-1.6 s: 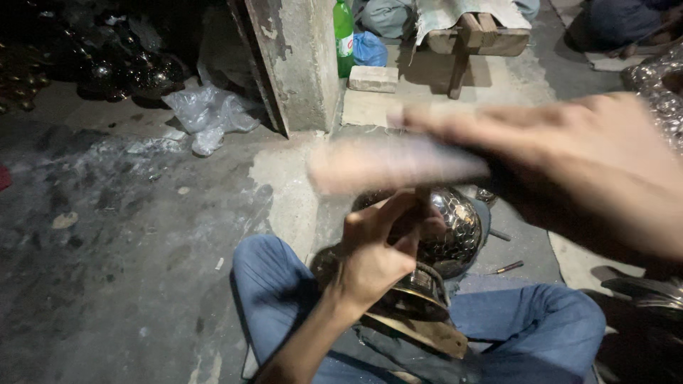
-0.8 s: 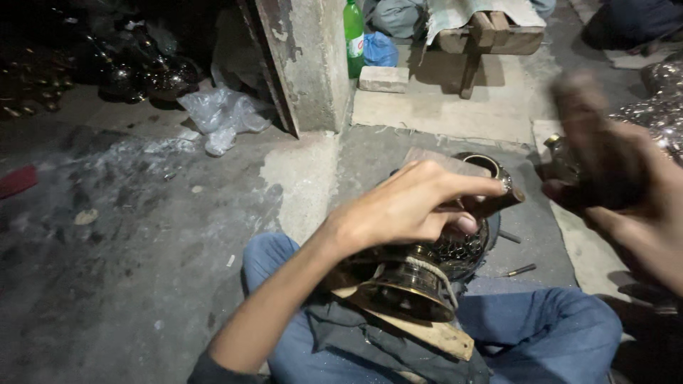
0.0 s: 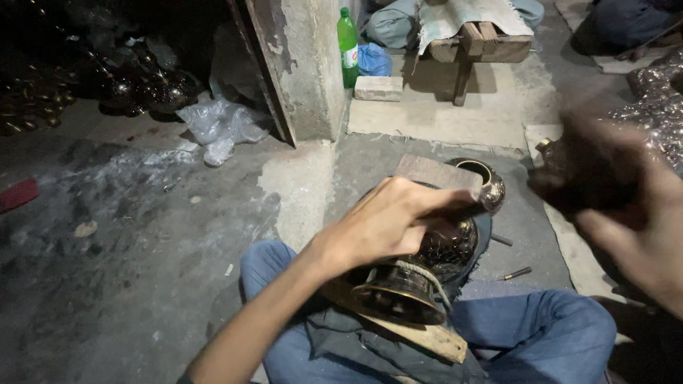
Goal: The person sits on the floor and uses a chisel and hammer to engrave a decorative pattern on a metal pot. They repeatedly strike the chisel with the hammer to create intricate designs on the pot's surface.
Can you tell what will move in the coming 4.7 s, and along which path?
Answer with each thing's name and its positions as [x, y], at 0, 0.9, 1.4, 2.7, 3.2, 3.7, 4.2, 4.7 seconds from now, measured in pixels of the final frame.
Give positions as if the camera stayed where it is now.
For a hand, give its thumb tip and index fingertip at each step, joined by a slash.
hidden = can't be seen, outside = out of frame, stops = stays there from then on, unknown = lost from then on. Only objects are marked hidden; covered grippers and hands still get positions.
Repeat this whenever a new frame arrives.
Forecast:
flat wooden mallet: [589, 160] [454, 189] [449, 162] [598, 146] [482, 178] [508, 90] [406, 191] [455, 70]
thin metal chisel: [457, 210] [411, 227] [395, 212] [457, 209] [430, 210] [416, 211] [405, 208] [394, 204]
left hand: [419, 227]/[472, 199] [418, 230]/[434, 216] [404, 232]/[411, 214] [437, 227]/[461, 192] [432, 230]/[448, 193] [408, 227]/[422, 204] [394, 233]/[410, 214] [407, 219]/[404, 207]
right hand: [569, 211]/[559, 139] [492, 191]/[435, 131] [513, 184]/[462, 126] [524, 200]/[543, 153] [527, 199]/[488, 154] [489, 160]/[492, 62] [466, 190]/[397, 143] [488, 139]/[436, 96]

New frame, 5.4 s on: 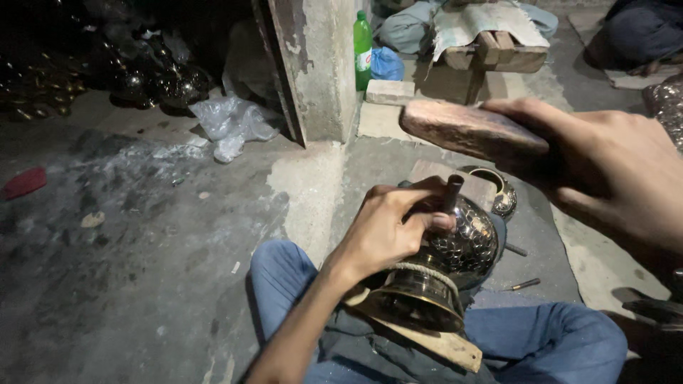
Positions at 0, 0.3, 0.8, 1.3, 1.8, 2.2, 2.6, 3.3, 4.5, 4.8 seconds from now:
flat wooden mallet: [491, 139] [565, 74] [487, 129] [550, 194] [591, 362] [569, 345] [590, 351] [596, 325] [410, 221] [416, 236]
thin metal chisel: [449, 199] [451, 199] [433, 201] [339, 220] [311, 301] [321, 301] [320, 308] [414, 230] hidden hidden
left hand: [422, 217]/[444, 195] [434, 215]/[461, 191] [426, 217]/[437, 208] [358, 220]/[354, 215] [322, 307]/[313, 293] [334, 306]/[326, 294] [331, 311]/[322, 298] [432, 248]/[434, 230] [427, 257]/[432, 239] [428, 263]/[430, 235]
right hand: [548, 183]/[499, 112] [540, 160]/[532, 70] [547, 162]/[466, 124] [559, 224]/[546, 162] [546, 362]/[565, 355] [529, 351]/[541, 347] [541, 351]/[565, 345] [540, 322]/[565, 316] [530, 196]/[441, 179] [518, 219]/[435, 186]

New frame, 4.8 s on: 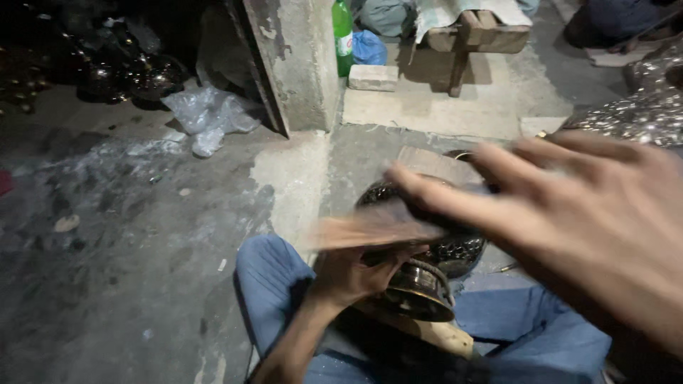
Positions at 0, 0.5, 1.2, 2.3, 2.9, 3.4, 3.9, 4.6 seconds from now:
flat wooden mallet: [400, 226] [424, 247] [495, 319] [551, 305] [547, 301] [591, 278] [547, 264] [483, 243]
thin metal chisel: hidden hidden [336, 240] [292, 284] [363, 297] [467, 250] [473, 260] hidden
dark engraved metal pot with flared foot: [422, 251] [422, 251] [416, 235] stops
left hand: [414, 252]/[415, 223] [399, 254]/[398, 232] [347, 249]/[338, 233] [308, 294]/[299, 275] [391, 298]/[390, 285] [429, 246]/[473, 239] [452, 241]/[486, 242] [410, 251]/[430, 237]
right hand: [502, 204]/[418, 174] [520, 222]/[430, 198] [459, 330]/[470, 302] [522, 322]/[545, 332] [520, 324]/[555, 329] [565, 324]/[575, 315] [542, 291]/[566, 252] [565, 274]/[524, 223]

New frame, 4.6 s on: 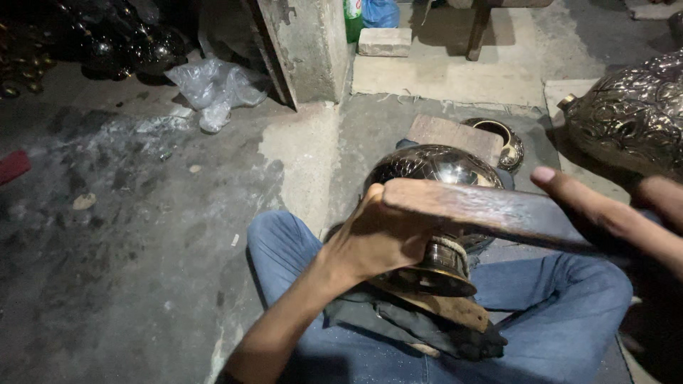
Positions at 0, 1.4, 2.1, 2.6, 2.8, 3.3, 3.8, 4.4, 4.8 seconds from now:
flat wooden mallet: [507, 215] [390, 231] [449, 217] [480, 218] [485, 214] [510, 183] [452, 229] [522, 186] [651, 162]
thin metal chisel: hidden hidden hidden hidden hidden [409, 218] [410, 218] [410, 219] [463, 214]
left hand: [429, 225]/[452, 210] [411, 240]/[414, 220] [419, 244]/[419, 216] [421, 222]/[444, 217] [430, 222]/[450, 222] [425, 223]/[432, 210] [407, 230]/[412, 221] [420, 239]/[419, 217] [449, 229]/[468, 204]
right hand: [597, 247]/[553, 193] [553, 218]/[440, 205] [570, 200]/[457, 192] [595, 219]/[537, 194] [573, 223]/[538, 179] [576, 208]/[566, 142] [571, 182]/[531, 184] [592, 206]/[568, 151] [648, 240]/[680, 182]

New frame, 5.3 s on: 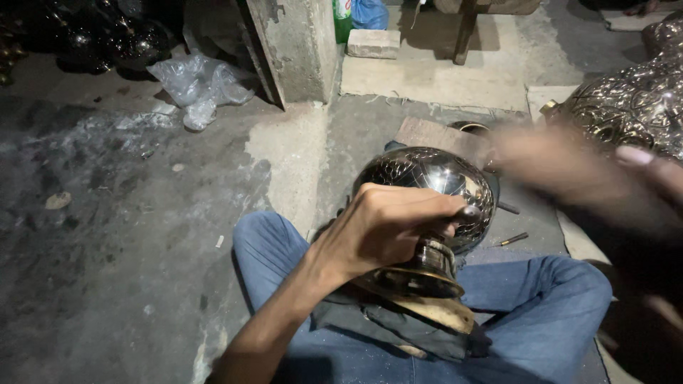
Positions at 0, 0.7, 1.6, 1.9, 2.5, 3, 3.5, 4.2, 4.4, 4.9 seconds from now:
flat wooden mallet: [582, 181] [570, 209] [568, 205] [582, 243] hidden hidden hidden [622, 298] [627, 306] [599, 297]
thin metal chisel: [457, 217] [430, 227] [478, 228] [490, 228] [510, 231] [511, 232] [514, 240] [512, 242] [520, 247] [514, 257]
left hand: [416, 228]/[458, 202] [436, 231]/[446, 217] [430, 228]/[467, 220] [456, 210]/[479, 216] [454, 237]/[529, 212] [457, 224]/[540, 216] [465, 219]/[541, 222] [467, 230]/[533, 223] [483, 223]/[552, 226] [489, 223]/[546, 238]
right hand: [571, 211]/[562, 148] [557, 225]/[521, 174] [557, 182]/[547, 172] [602, 243]/[599, 214] [590, 262]/[594, 237] [585, 271]/[595, 251] [577, 275]/[588, 260] [563, 295]/[578, 288] [562, 297]/[575, 277] [553, 269]/[575, 264]

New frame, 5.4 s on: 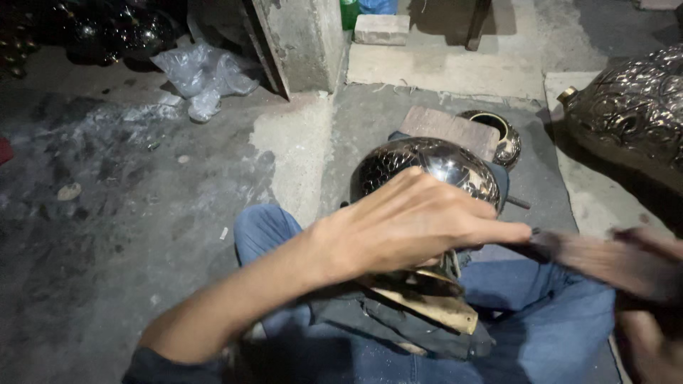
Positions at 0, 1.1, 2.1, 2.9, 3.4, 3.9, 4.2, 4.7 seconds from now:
flat wooden mallet: [619, 267] [611, 266] [655, 269] [633, 260] [601, 271] [651, 280] [647, 256] [657, 244]
thin metal chisel: [518, 244] [497, 239] [470, 213] [457, 200] [516, 209] [517, 214] [515, 222] [505, 212]
left hand: [474, 205]/[528, 224] [440, 223]/[507, 230] [462, 221]/[492, 207] [456, 203]/[481, 189] [447, 202]/[531, 193] [451, 203]/[540, 191] [442, 207]/[544, 205] [443, 207]/[514, 197]
right hand: [599, 288]/[610, 251] [607, 292]/[604, 214] [591, 308]/[645, 252] [588, 294]/[618, 254] [561, 280]/[575, 288] [664, 267]/[656, 274] [604, 274]/[612, 245] [605, 261]/[619, 198]

